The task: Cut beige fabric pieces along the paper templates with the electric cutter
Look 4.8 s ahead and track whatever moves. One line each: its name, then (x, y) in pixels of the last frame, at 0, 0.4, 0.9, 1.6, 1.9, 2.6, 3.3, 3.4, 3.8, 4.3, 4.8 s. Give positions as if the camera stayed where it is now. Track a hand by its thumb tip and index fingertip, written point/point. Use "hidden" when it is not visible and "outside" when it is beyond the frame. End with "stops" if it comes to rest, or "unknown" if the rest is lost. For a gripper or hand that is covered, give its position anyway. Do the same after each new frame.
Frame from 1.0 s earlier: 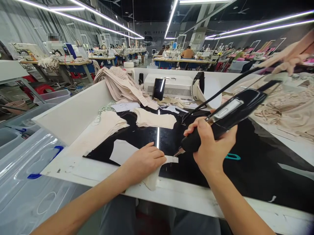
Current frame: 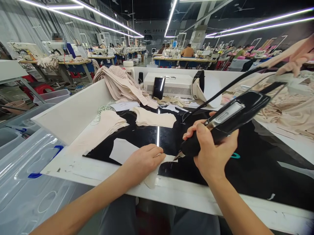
black electric cutter: (225, 121) (230, 125) (229, 130) (217, 118) (209, 116) (208, 122) (203, 119) (204, 119) (198, 117) (194, 112) (236, 121)
pale beige fabric piece: (130, 153) (133, 152) (133, 149) (139, 151) (140, 150) (140, 150) (139, 150) (139, 150) (139, 150) (151, 159) (157, 157)
left hand: (157, 157)/(163, 160) (146, 159)/(155, 163) (155, 161)/(153, 166) (169, 191)/(166, 163) (170, 192)/(166, 164) (165, 185)/(163, 166) (164, 190)/(162, 169) (164, 189)/(162, 169) (162, 189)/(163, 168) (134, 163)/(147, 163) (152, 168)/(151, 174)
right hand: (195, 120)/(209, 122) (194, 123)/(214, 126) (192, 128)/(213, 126) (185, 117)/(206, 118) (180, 118)/(197, 117) (177, 121)/(194, 123) (174, 120)/(191, 118) (173, 121)/(190, 119) (171, 118)/(187, 117) (164, 116)/(185, 113) (192, 125)/(214, 123)

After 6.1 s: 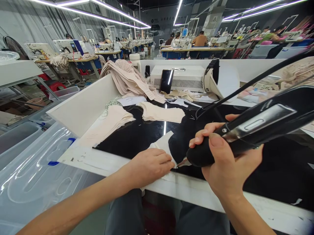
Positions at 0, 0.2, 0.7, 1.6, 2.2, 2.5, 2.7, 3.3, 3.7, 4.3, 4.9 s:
black electric cutter: (255, 127) (255, 126) (254, 126) (247, 119) (240, 113) (236, 111) (239, 111) (238, 117) (240, 120) (243, 117) (238, 111)
pale beige fabric piece: (163, 146) (162, 146) (163, 147) (163, 146) (163, 146) (163, 146) (163, 146) (161, 151) (169, 162) (170, 159) (169, 157)
left hand: (170, 169)/(171, 167) (170, 170)/(171, 166) (170, 173)/(174, 167) (169, 174)/(175, 166) (168, 175)/(175, 166) (168, 175)/(176, 165) (168, 174)/(175, 166) (175, 185)/(176, 167) (172, 172)/(171, 166) (170, 169)/(172, 162) (169, 170)/(172, 162)
right hand: (205, 130)/(224, 128) (204, 130)/(226, 121) (201, 127)/(229, 119) (195, 123)/(222, 115) (194, 116)/(218, 112) (192, 115)/(216, 112) (193, 115)/(217, 112) (192, 119)/(213, 114) (194, 122)/(217, 116) (195, 119)/(220, 114) (192, 116)/(215, 111)

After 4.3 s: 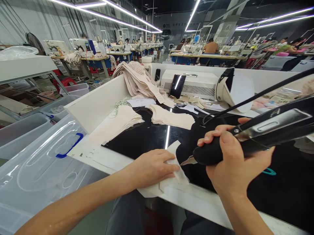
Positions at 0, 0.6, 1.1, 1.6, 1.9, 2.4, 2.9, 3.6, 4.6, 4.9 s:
black electric cutter: (262, 131) (256, 124) (255, 127) (256, 129) (259, 129) (248, 125) (240, 118) (259, 113) outside outside
pale beige fabric piece: (176, 164) (175, 162) (179, 171) (163, 179) (163, 179) (169, 179) (167, 180) (160, 179) (163, 180) (166, 183)
teal thread snips: (268, 172) (268, 172) (268, 172) (268, 172) (268, 172) (268, 172) (268, 172) (268, 172) (239, 162) (262, 174)
left hand: (175, 176)/(178, 169) (174, 176)/(177, 169) (185, 186)/(176, 177) (169, 160)/(175, 160) (167, 164)/(174, 165) (170, 166)/(176, 165) (170, 167)/(177, 165) (174, 160)/(174, 158) (170, 163)/(169, 160) (184, 168)/(172, 166)
right hand: (212, 127)/(240, 124) (208, 124)/(234, 121) (207, 125)/(231, 123) (209, 127)/(227, 127) (207, 127)/(229, 124) (205, 123)/(228, 121) (199, 120)/(222, 118) (218, 112)/(234, 113) (244, 164)/(237, 165) (262, 175)/(261, 181)

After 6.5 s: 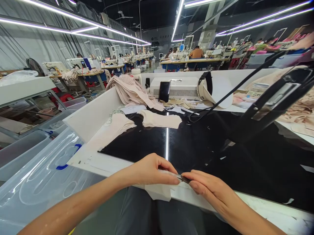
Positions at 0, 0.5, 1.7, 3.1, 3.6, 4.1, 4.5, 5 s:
pale beige fabric piece: (160, 190) (158, 191) (158, 194) (161, 194) (154, 182) (156, 114) (156, 120) (158, 120)
teal thread snips: (184, 179) (181, 178) (180, 180) (212, 159) (224, 153) stops
left hand: (181, 187)/(177, 184) (179, 185)/(177, 186) (176, 187)/(175, 187) (186, 190)/(177, 186) (176, 164)/(168, 163) (151, 105)/(147, 110) (149, 122)/(150, 123) (152, 122)/(151, 125)
right hand: (185, 177)/(176, 183) (183, 178)/(176, 187) (182, 178)/(174, 186) (213, 165)/(209, 155) unknown

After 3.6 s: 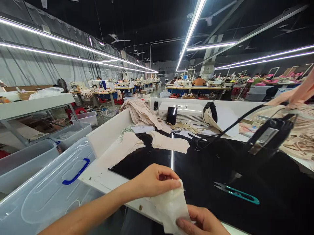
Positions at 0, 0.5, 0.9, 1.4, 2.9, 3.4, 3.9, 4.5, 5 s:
pale beige fabric piece: (172, 206) (168, 137) (166, 143) (167, 143) stops
pale beige fabric piece: (122, 148) (122, 148) (122, 148) (122, 148) (128, 146) (127, 146) (152, 188) (160, 199) (166, 199)
left hand: (188, 192)/(178, 191) (161, 127)/(157, 131) (157, 142)/(158, 144) (160, 143)/(159, 146) (132, 139)/(129, 136) (133, 135)/(130, 133) (173, 174)/(157, 171) (179, 180)/(162, 185) (187, 192)/(172, 197)

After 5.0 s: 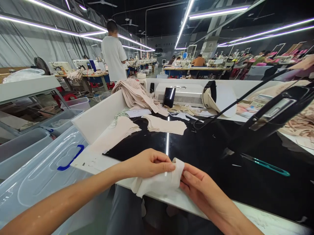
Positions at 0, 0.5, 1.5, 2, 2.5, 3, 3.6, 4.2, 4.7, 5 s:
black electric cutter: (272, 116) (272, 116) (272, 116) (250, 113) (223, 112) (224, 114) (225, 114) (230, 111) (225, 114) (225, 113)
pale beige fabric piece: (162, 181) (170, 153) (169, 161) (156, 163) (152, 166) stops
left hand: (183, 172)/(168, 176) (158, 159)/(140, 159) (182, 184)/(177, 178) (175, 165)/(178, 173) (181, 170)/(183, 176) (181, 171)/(181, 176) (185, 172)/(184, 173) (185, 172)/(184, 172) (183, 170)/(184, 170) (181, 170)/(183, 172)
right hand: (179, 168)/(171, 169) (178, 159)/(180, 161) (245, 153)/(257, 134) (218, 118)/(236, 120) (204, 118)/(208, 116) (204, 120)/(209, 117) (204, 120)/(209, 116) (208, 118)/(210, 115) (205, 121)/(208, 117) (205, 121)/(210, 118)

